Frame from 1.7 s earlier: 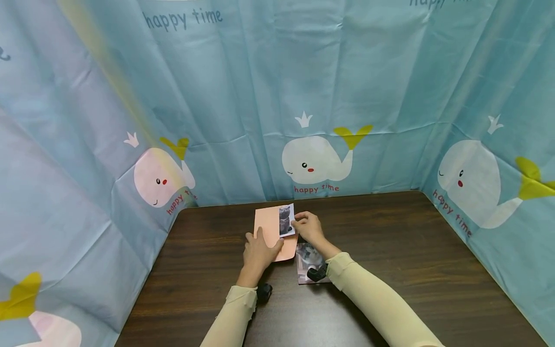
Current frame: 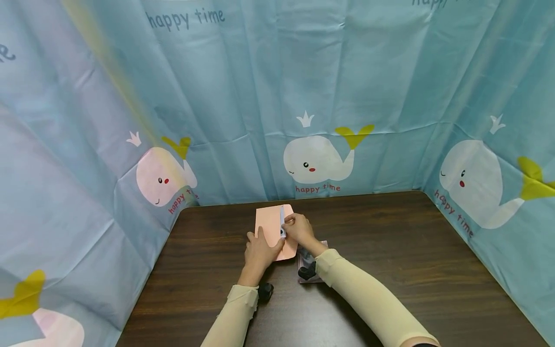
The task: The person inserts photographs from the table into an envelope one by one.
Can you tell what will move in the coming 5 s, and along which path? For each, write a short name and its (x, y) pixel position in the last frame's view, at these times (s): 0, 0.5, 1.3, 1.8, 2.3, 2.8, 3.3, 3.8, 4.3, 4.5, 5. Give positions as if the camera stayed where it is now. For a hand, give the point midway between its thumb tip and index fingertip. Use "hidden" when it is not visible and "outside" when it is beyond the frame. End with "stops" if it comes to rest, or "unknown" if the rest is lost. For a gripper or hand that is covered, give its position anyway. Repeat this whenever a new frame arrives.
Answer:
husky puppy photograph: (310, 261) (310, 261) (310, 261) (310, 261) (310, 261) (316, 263) (314, 264) (313, 265) (319, 250) (319, 241) (311, 225)
right hand: (278, 225) (287, 224) (315, 250) (326, 264) (323, 268) (321, 271) (321, 272) (321, 269) (325, 252) (327, 244) (319, 228)

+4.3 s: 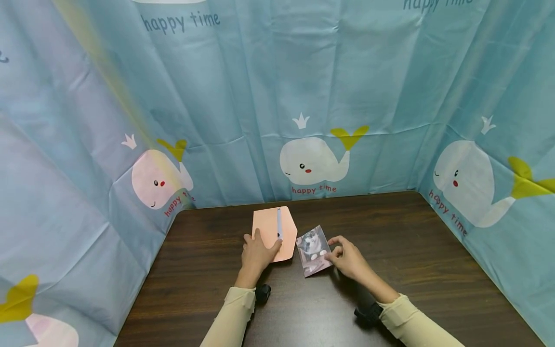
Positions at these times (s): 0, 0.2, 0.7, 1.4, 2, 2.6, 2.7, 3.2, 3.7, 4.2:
husky puppy photograph: (315, 251) (315, 241) (307, 226) (293, 221) (287, 222) (286, 222) (285, 222) (283, 222) stops
right hand: (322, 253) (323, 244) (315, 229) (301, 223) (292, 225) (289, 225) (288, 225) (283, 227) (279, 228) (276, 230)

